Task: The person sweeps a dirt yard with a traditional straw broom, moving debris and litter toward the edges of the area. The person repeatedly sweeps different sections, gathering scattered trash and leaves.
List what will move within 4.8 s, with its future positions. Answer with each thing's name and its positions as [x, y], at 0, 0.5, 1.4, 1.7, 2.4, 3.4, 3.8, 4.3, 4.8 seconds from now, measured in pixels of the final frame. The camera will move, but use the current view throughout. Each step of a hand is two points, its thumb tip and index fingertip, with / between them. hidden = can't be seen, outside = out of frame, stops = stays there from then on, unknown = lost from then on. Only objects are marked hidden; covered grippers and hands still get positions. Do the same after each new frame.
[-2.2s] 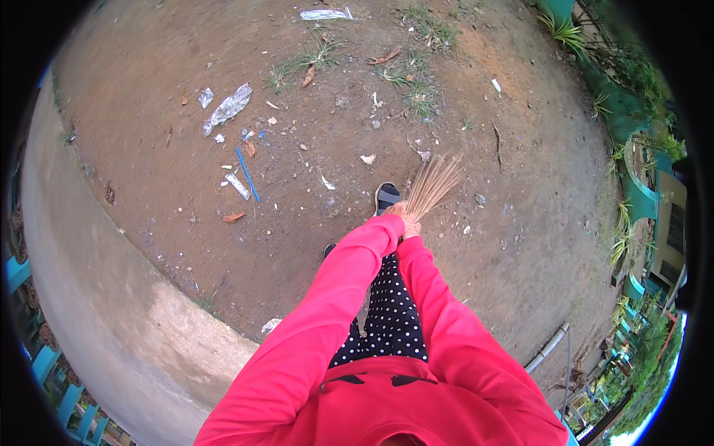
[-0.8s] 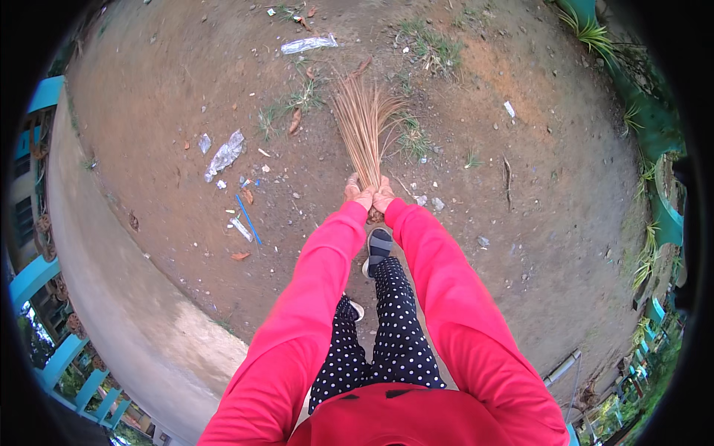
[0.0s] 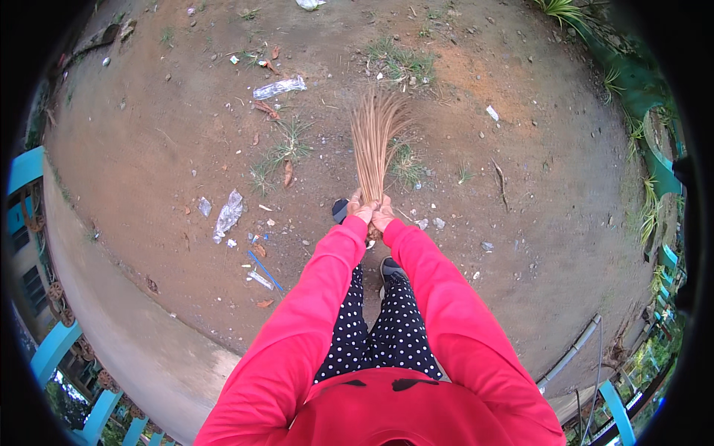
straw broom: [373, 156] [420, 114] [467, 98] [425, 52] [411, 47] outside outside outside outside
crumpled white plastic: [309, 3] [309, 3] [309, 3] [309, 3] [309, 3] [208, 41] [200, 54] stops
left hand: [377, 202]/[364, 188] [395, 169]/[384, 146] [461, 124]/[449, 114] [456, 109]/[434, 94] [407, 90]/[393, 84] [331, 6]/[312, 9] outside outside outside
right hand: [364, 206]/[379, 191] [379, 167]/[403, 158] [451, 130]/[458, 130] [450, 112]/[457, 101] [397, 96]/[409, 89] [326, 10]/[332, 6] [348, 2]/outside outside outside

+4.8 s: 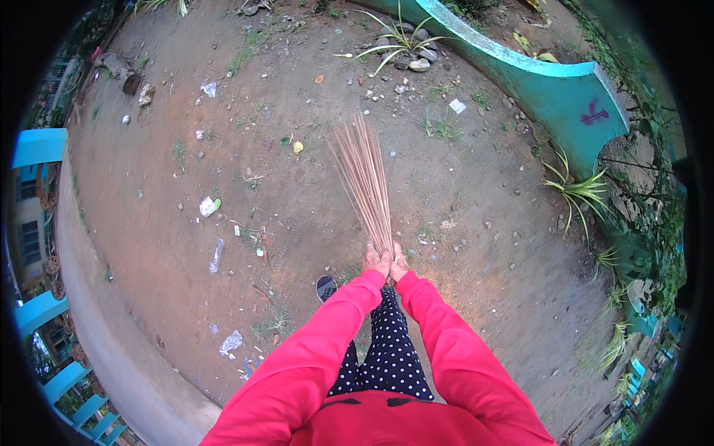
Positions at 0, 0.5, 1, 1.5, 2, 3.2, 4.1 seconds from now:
straw broom: [367, 187] [426, 159] [484, 121] [469, 107] [446, 101] [451, 95] [442, 74]
square white wrapper: [457, 106] [457, 106] [454, 108] [448, 83] stops
left hand: [386, 250]/[371, 235] [433, 196]/[426, 192] [485, 161]/[473, 154] [497, 155]/[489, 159] [475, 146]/[460, 144] [460, 140]/[451, 149] [401, 117]/[399, 125]
right hand: [379, 253]/[388, 237] [421, 197]/[428, 196] [472, 162]/[479, 158] [502, 160]/[498, 155] [500, 152]/[493, 138] [490, 142]/[493, 126] [452, 108]/[462, 98]

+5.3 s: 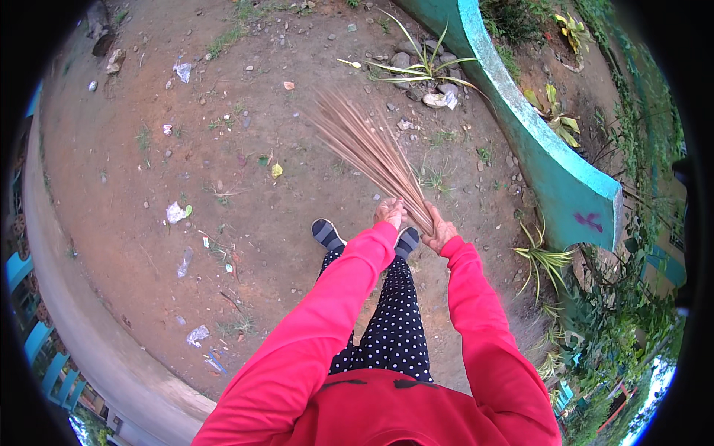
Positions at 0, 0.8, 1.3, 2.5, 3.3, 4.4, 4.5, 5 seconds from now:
straw broom: [379, 162] [459, 163] [354, 156] [356, 89] [333, 71] [332, 5] [315, 18] [366, 73]
left hand: [399, 198]/[398, 202] [392, 207]/[390, 208] [390, 209]/[387, 211] [335, 160]/[338, 165] [370, 102]/[367, 108] [348, 62]/[350, 73] [337, 54]/[339, 66] [390, 99]/[383, 114]
right hand: [428, 236]/[433, 202] [474, 254]/[489, 229] [418, 244]/[426, 210] [363, 157]/[381, 134] [419, 116]/[415, 100] [353, 40]/[362, 25] [335, 39]/[340, 27] [380, 124]/[395, 108]

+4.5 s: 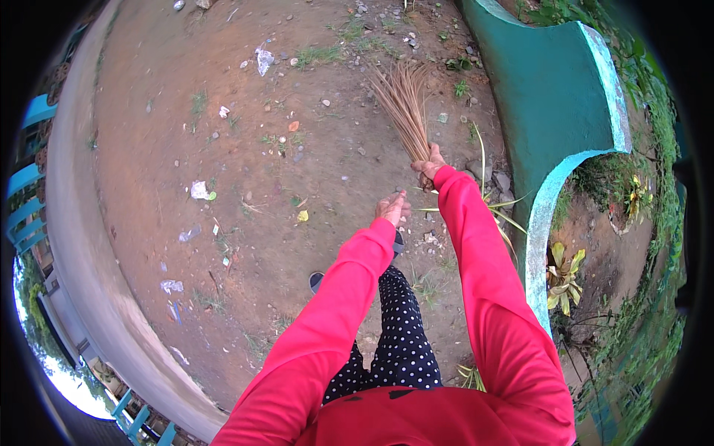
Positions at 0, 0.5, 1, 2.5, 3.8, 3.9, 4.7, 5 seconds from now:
straw broom: [409, 120] [419, 214] [414, 214] [292, 184] [220, 282] [210, 245] [193, 234] [226, 237]
left hand: [403, 193]/[399, 195] [420, 258]/[408, 260] [405, 258]/[390, 255] [341, 219]/[331, 215] [244, 278]/[252, 280] [234, 259]/[237, 257] [220, 258]/[223, 256] [252, 238]/[259, 240]
right hand: [412, 164]/[427, 144] [398, 275]/[421, 258] [387, 270]/[406, 258] [337, 247]/[334, 214] [234, 295]/[241, 277] [231, 277]/[237, 254] [226, 277]/[221, 250] [240, 259]/[246, 240]

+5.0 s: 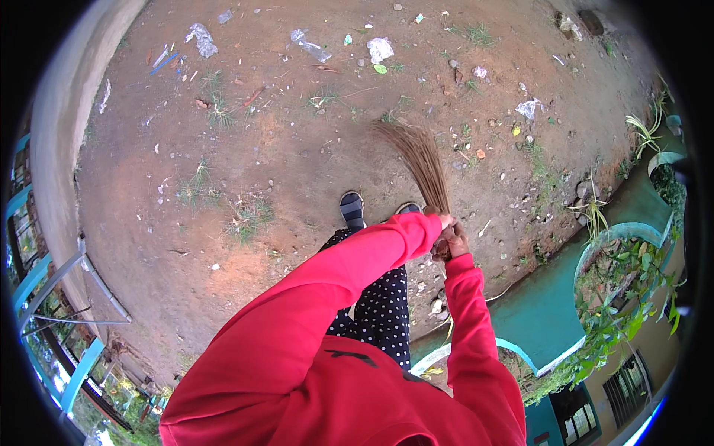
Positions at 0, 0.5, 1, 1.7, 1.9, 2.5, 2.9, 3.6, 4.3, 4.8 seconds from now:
straw broom: [424, 173] [431, 173] [458, 197] [527, 191] [542, 167] [241, 171] [310, 86] [212, 142] [208, 124] [243, 119]
long clear plastic wrapper: [310, 46] [310, 46] [310, 46] [310, 46] [310, 46] [310, 46] [317, 39] outside stops
curled brown leaf: [202, 104] [202, 104] [202, 104] [202, 104] [202, 104] [202, 104] [202, 104] [202, 104] [207, 71] hidden
long reddish-brown leaf: [253, 96] [253, 96] [253, 96] [253, 96] [253, 96] [253, 96] [301, 49] [436, 60] stops
left hand: [453, 223]/[435, 213] [462, 212]/[453, 221] [496, 239]/[477, 235] [531, 237]/[520, 228] [512, 224]/[503, 214] [287, 188]/[288, 194] [329, 132]/[323, 128] [254, 151]/[248, 156] [239, 130]/[242, 137] [287, 146]/[277, 147]
right hand: [440, 227]/[447, 216] [449, 229]/[452, 215] [490, 250]/[488, 238] [521, 239]/[528, 233] [498, 222]/[512, 215] [279, 211]/[280, 187] [319, 137]/[333, 127] [234, 159]/[243, 149] [231, 142]/[239, 134] [270, 153]/[277, 144]

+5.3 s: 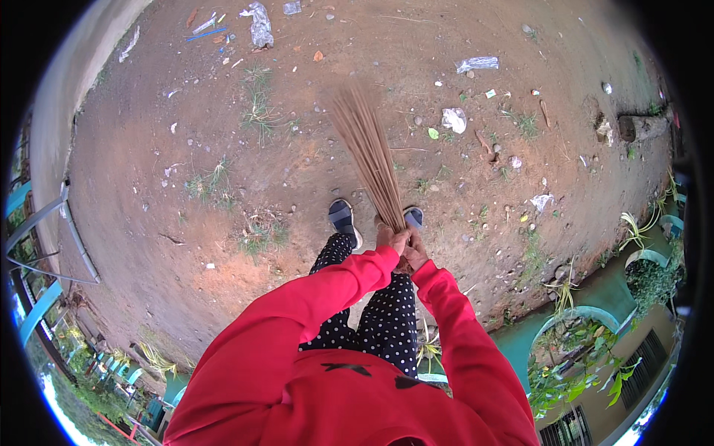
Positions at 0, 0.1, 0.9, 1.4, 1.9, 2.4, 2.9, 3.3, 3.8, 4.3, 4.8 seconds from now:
straw broom: [373, 165] [366, 184] [427, 109] [208, 104] [344, 37] [338, 49] [306, 37] outside [174, 54] outside [201, 14]
large crinkled clear plastic bag: [260, 25] [260, 25] [260, 25] [260, 25] [260, 25] [260, 25] [260, 25] [260, 25] [260, 25] outside outside
twisted clear plastic wrapper: hidden hidden hidden hidden outside outside outside outside [481, 6] stops
blue drinking straw: [206, 33] [206, 33] [206, 33] [206, 33] [206, 33] [206, 33] [206, 33] [206, 33] [206, 33] [206, 33] [217, 22]
left hand: [407, 229]/[389, 219] [410, 236]/[395, 232] [441, 182]/[424, 165] [242, 111]/[245, 116] [333, 88]/[325, 76] [351, 100]/[340, 93] [350, 63]/[329, 65] [379, 42]/[363, 30] [202, 52]/[204, 61] [260, 3]/[261, 2] [218, 17]/[217, 26]
right hand: [397, 245]/[402, 222] [406, 249]/[405, 233] [420, 196]/[438, 171] [238, 130]/[245, 118] [306, 94]/[338, 85] [336, 93]/[351, 94] [339, 69]/[353, 60] [361, 39]/[390, 39] [193, 62]/[201, 58] [246, 16]/[276, 10] [208, 27]/[217, 28]

